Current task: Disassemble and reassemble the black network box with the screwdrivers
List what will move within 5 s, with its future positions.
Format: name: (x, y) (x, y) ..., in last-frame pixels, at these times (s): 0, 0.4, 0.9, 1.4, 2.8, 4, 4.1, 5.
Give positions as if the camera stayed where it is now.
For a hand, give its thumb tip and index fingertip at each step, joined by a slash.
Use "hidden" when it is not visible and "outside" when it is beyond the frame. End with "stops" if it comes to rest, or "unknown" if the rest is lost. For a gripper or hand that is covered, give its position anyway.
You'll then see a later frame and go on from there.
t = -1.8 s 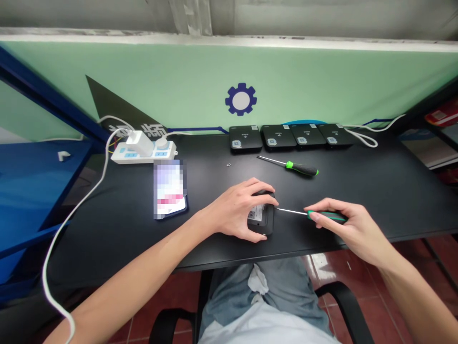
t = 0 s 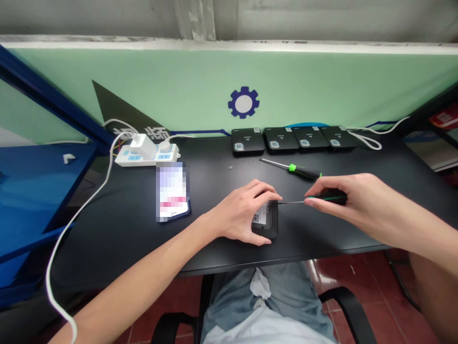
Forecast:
teal and black screwdriver: (314, 200) (304, 193) (317, 201) (318, 198) (314, 188) (308, 192) (307, 192) (317, 202)
left hand: (271, 242)/(285, 203) (271, 242)/(284, 203) (270, 242)/(283, 198) (270, 242)/(284, 197) (272, 245)/(280, 203) (272, 247)/(276, 208) stops
right hand: (303, 201)/(310, 203) (294, 195)/(303, 195) (308, 201)/(314, 205) (310, 197)/(314, 201) (305, 192)/(307, 191) (306, 192)/(301, 192) (306, 192)/(301, 192) (314, 206)/(311, 203)

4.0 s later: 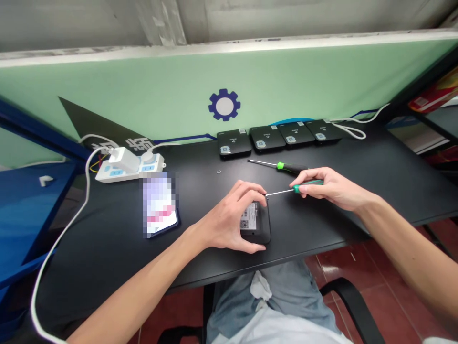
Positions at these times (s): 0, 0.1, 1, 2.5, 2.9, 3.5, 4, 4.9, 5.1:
black network box with green circuit board: (256, 223) (256, 223) (259, 221) (259, 221) (259, 220) (260, 219) (259, 219) (255, 208) (254, 208)
black network box cover: (252, 218) (252, 218) (254, 217) (254, 216) (254, 216) (255, 215) (255, 215) (252, 206) (250, 206)
teal and black screwdriver: (297, 189) (296, 190) (305, 199) (307, 202) (306, 205) (296, 210) (303, 209) (312, 217) (311, 218)
left hand: (265, 250)/(265, 210) (264, 250)/(263, 211) (263, 246)/(264, 207) (265, 244)/(272, 189) (264, 243)/(273, 190) (262, 240)/(274, 192) (262, 241)/(273, 192) (270, 222)/(261, 195) (269, 222)/(261, 191)
right hand: (294, 190)/(291, 190) (294, 191)/(291, 190) (301, 205)/(300, 201) (303, 210)/(302, 204) (300, 214)/(303, 210) (292, 223)/(297, 214) (301, 217)/(299, 212) (311, 219)/(311, 220) (310, 220)/(311, 222)

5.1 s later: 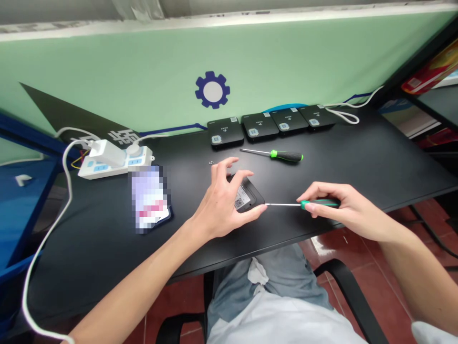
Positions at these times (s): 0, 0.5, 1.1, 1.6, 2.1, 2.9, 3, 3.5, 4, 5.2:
black network box with green circuit board: (247, 198) (242, 208) (242, 209) (244, 208) (243, 208) (241, 202) (241, 202) (242, 196) (241, 194) (234, 203)
black network box cover: (243, 196) (240, 204) (240, 204) (242, 205) (241, 203) (239, 198) (239, 198) (240, 192) (239, 190) (220, 172)
teal and black screwdriver: (303, 204) (301, 209) (299, 206) (303, 204) (295, 201) (288, 209) (290, 210) (294, 210) (290, 211) (273, 163)
left hand: (262, 210)/(254, 180) (249, 240)/(254, 188) (244, 231)/(257, 187) (247, 233)/(258, 188) (249, 232)/(255, 183) (248, 225)/(252, 171) (249, 224)/(252, 170) (249, 214)/(254, 168) (251, 210)/(254, 163) (191, 147)/(227, 143)
right hand: (303, 206)/(303, 209) (301, 212)/(300, 213) (295, 210)/(297, 211) (300, 208)/(302, 206) (290, 208)/(294, 204) (283, 214)/(280, 213) (286, 215)/(283, 213) (290, 211)/(289, 212) (285, 211)/(283, 211) (277, 167)/(272, 160)

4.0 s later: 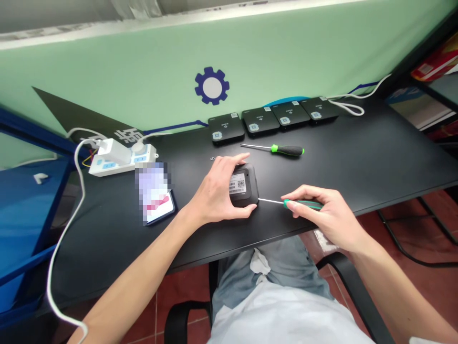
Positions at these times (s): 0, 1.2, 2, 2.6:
black network box with green circuit board: (242, 188) (235, 197) (233, 192) (236, 163)
black network box cover: (240, 184) (221, 167) (183, 150) (179, 149)
teal and black screwdriver: (289, 204) (273, 157) (270, 160) (270, 160)
left hand: (252, 204)/(254, 157) (193, 142)/(228, 139) (153, 129)/(186, 123) (146, 127)/(181, 121)
right hand: (285, 204)/(283, 204) (278, 161)/(272, 155) (241, 210)/(237, 206) (247, 177)/(243, 175)

